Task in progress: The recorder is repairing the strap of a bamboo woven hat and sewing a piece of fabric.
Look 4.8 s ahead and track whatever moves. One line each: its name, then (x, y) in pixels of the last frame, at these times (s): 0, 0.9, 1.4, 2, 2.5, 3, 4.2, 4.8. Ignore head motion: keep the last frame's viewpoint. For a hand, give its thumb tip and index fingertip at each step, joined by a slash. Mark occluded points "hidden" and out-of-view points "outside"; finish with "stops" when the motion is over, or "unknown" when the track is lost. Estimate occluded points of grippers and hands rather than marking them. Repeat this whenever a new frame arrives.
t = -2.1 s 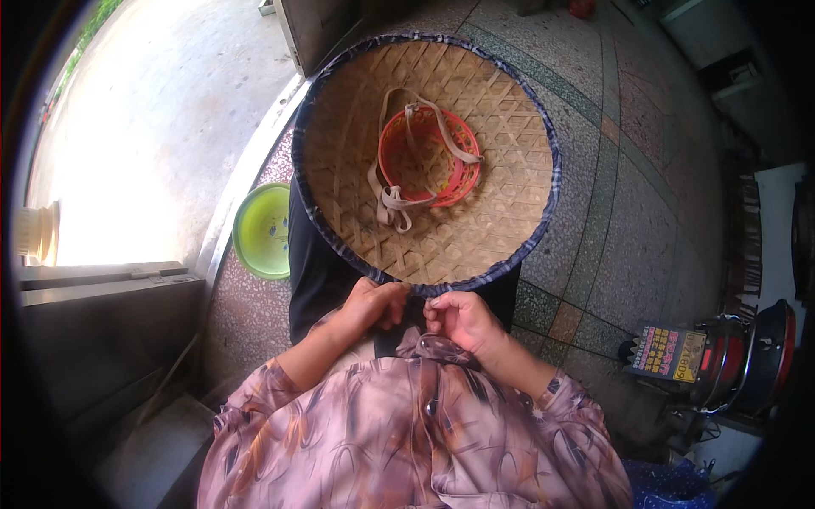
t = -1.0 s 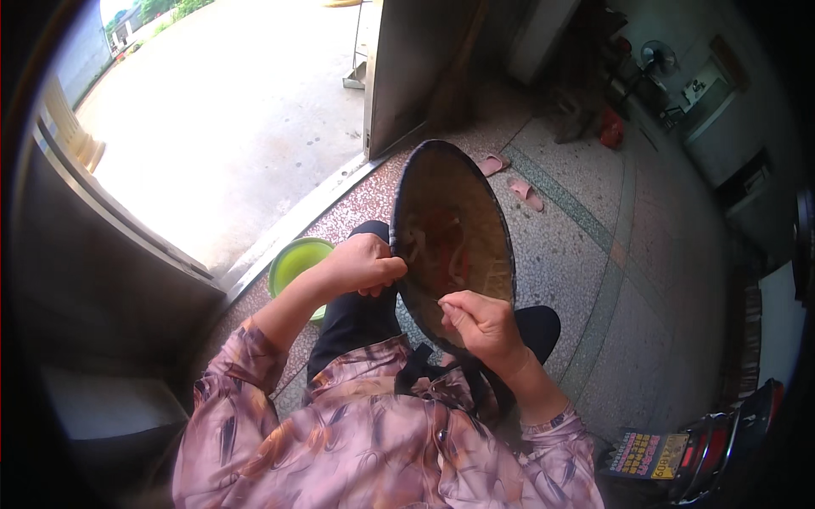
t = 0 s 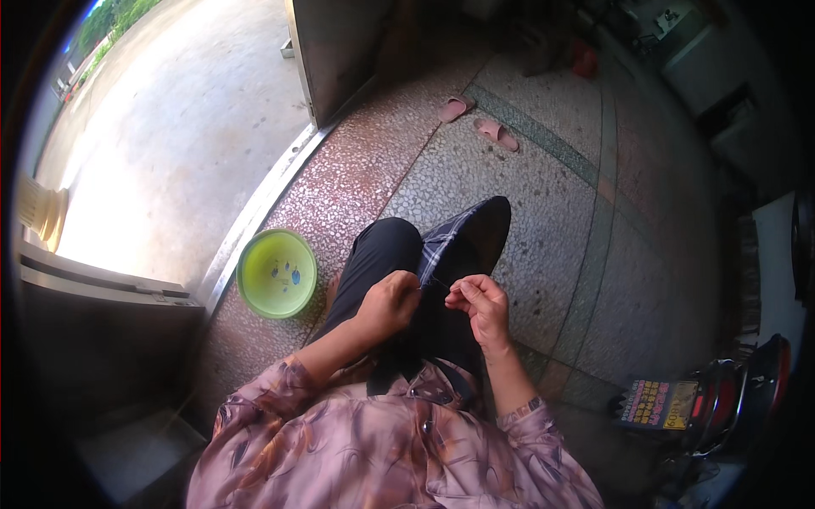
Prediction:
woven bamboo hat with blue plaid rim: (461, 257) (464, 254) (467, 249) (467, 253) (454, 260) (464, 245) (465, 255) (482, 239)
left hand: (415, 295)/(417, 288) (414, 287)/(414, 282) (430, 282)/(433, 272) (430, 294)/(426, 269) (419, 264)/(419, 234) (388, 135)/(396, 91) (386, 119)/(391, 109) (403, 102)/(403, 104)
right hand: (466, 283)/(460, 284) (428, 298)/(427, 301) (449, 277)/(449, 276) (443, 299)/(442, 299) (453, 242)/(447, 246) (456, 118)/(447, 127) (423, 69)/(418, 77) (426, 117)/(426, 117)

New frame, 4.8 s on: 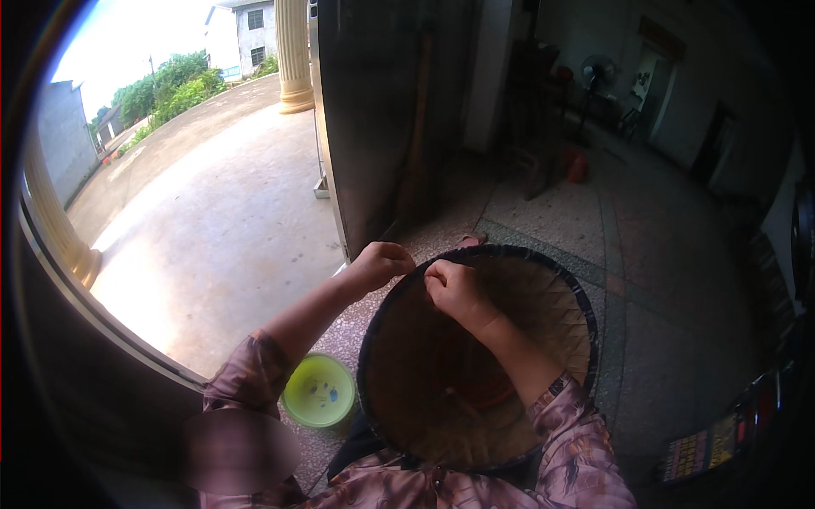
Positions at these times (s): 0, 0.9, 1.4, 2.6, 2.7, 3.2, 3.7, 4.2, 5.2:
woven bamboo hat with blue plaid rim: (476, 360) (475, 356) (474, 357) (470, 357) (472, 358) (473, 368) (472, 369) (454, 358) (453, 353)
left hand: (411, 267)/(411, 266) (411, 271)/(411, 272) (413, 278)/(413, 272) (407, 277)/(401, 274) (400, 272)/(398, 271) (383, 309)/(381, 296) (369, 343)/(370, 335) (342, 386)/(339, 375) (344, 366)/(347, 357)
right hand: (428, 277)/(428, 275) (420, 274)/(422, 275) (433, 281)/(432, 277) (423, 291)/(436, 274) (420, 291)/(434, 276) (412, 299)/(418, 296) (396, 325)/(404, 321) (366, 347)/(368, 345) (363, 335)/(363, 340)

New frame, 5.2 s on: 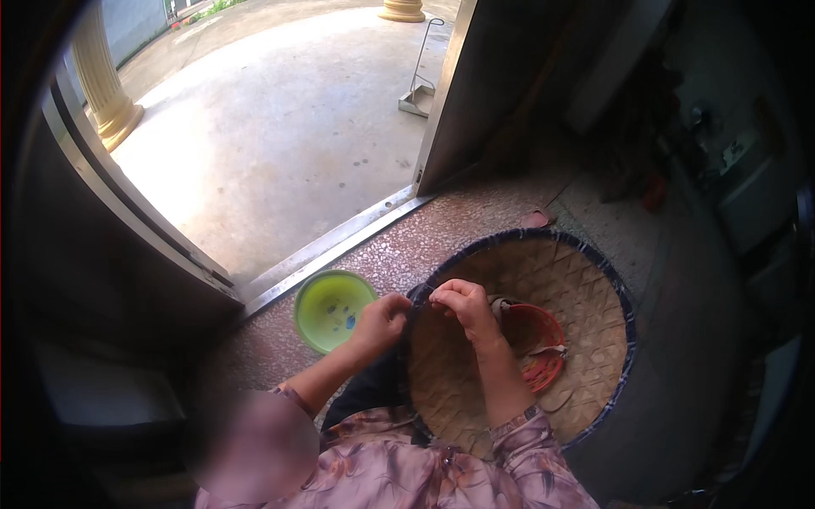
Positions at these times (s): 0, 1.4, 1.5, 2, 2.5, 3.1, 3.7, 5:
left hand: (401, 314)/(406, 305) (417, 290)/(414, 285) (418, 290)/(414, 286) (420, 296)/(417, 292) (423, 288)/(423, 289) (421, 286)/(420, 289) (422, 291)/(422, 288) (422, 308)/(428, 296)
right hand: (439, 292)/(436, 296) (439, 290)/(440, 289) (438, 291)/(438, 292) (434, 286)/(439, 289) (441, 290)/(444, 291) (433, 295)/(432, 294) (432, 289)/(437, 287) (439, 288)/(444, 277)

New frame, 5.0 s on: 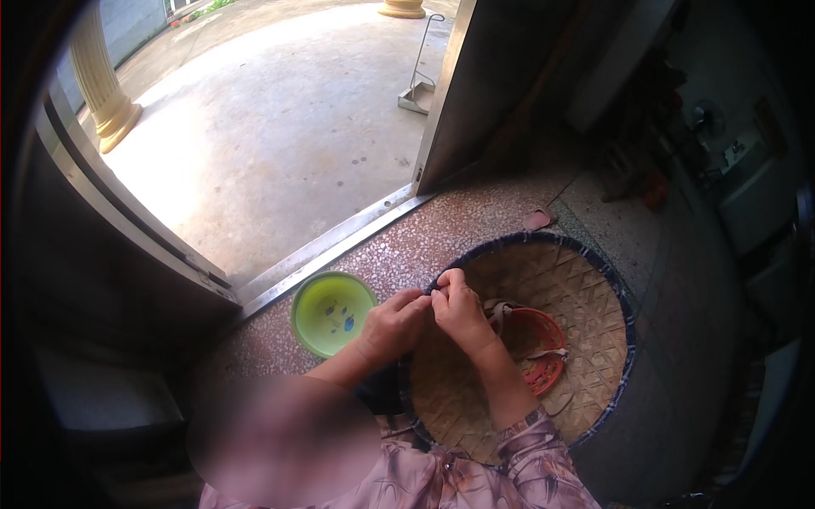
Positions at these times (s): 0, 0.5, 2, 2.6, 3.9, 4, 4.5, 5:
left hand: (421, 313)/(428, 300) (421, 282)/(420, 278) (418, 284)/(421, 276) (412, 294)/(418, 287) stops

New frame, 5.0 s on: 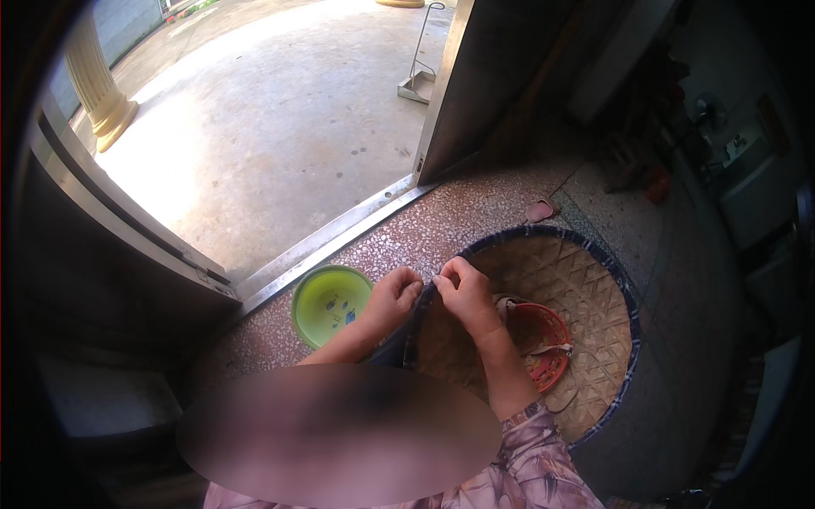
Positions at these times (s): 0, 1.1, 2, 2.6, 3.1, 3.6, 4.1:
woven bamboo hat with blue plaid rim: (522, 342) (522, 344) (524, 351) (544, 297) (530, 268) (541, 280) (619, 236)
left hand: (418, 287)/(417, 285) (417, 287)/(416, 286) (404, 338)/(405, 332) (473, 295)/(480, 295) (469, 303)/(471, 301) (499, 300)/(504, 300) (610, 250)/(598, 247)
right hand: (436, 277)/(446, 277) (437, 283)/(438, 273) (520, 302)/(520, 287) (618, 361)/(624, 355) (530, 370)/(528, 366) (468, 405)/(467, 400) outside

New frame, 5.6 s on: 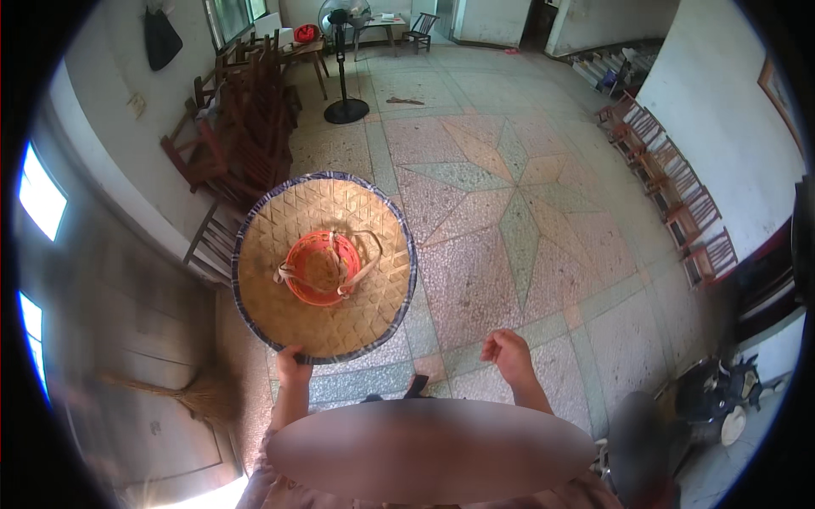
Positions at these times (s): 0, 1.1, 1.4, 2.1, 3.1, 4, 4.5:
woven bamboo hat with blue plaid rim: (323, 267) (436, 149) (439, 119) (437, 71) (418, 49) (399, 37) (389, 39)
left hand: (298, 347)/(294, 326) (419, 168)/(417, 166) (429, 135)/(424, 135) (434, 79)/(429, 81) (422, 51)/(418, 55) (407, 37)/(402, 42) (396, 37)/(391, 43)
right hand: (496, 337)/(491, 338) (540, 244)/(540, 246) (536, 168)/(536, 173) (518, 107)/(518, 111) (473, 53)/(474, 55) (433, 27)/(432, 28) (408, 24)/(408, 24)

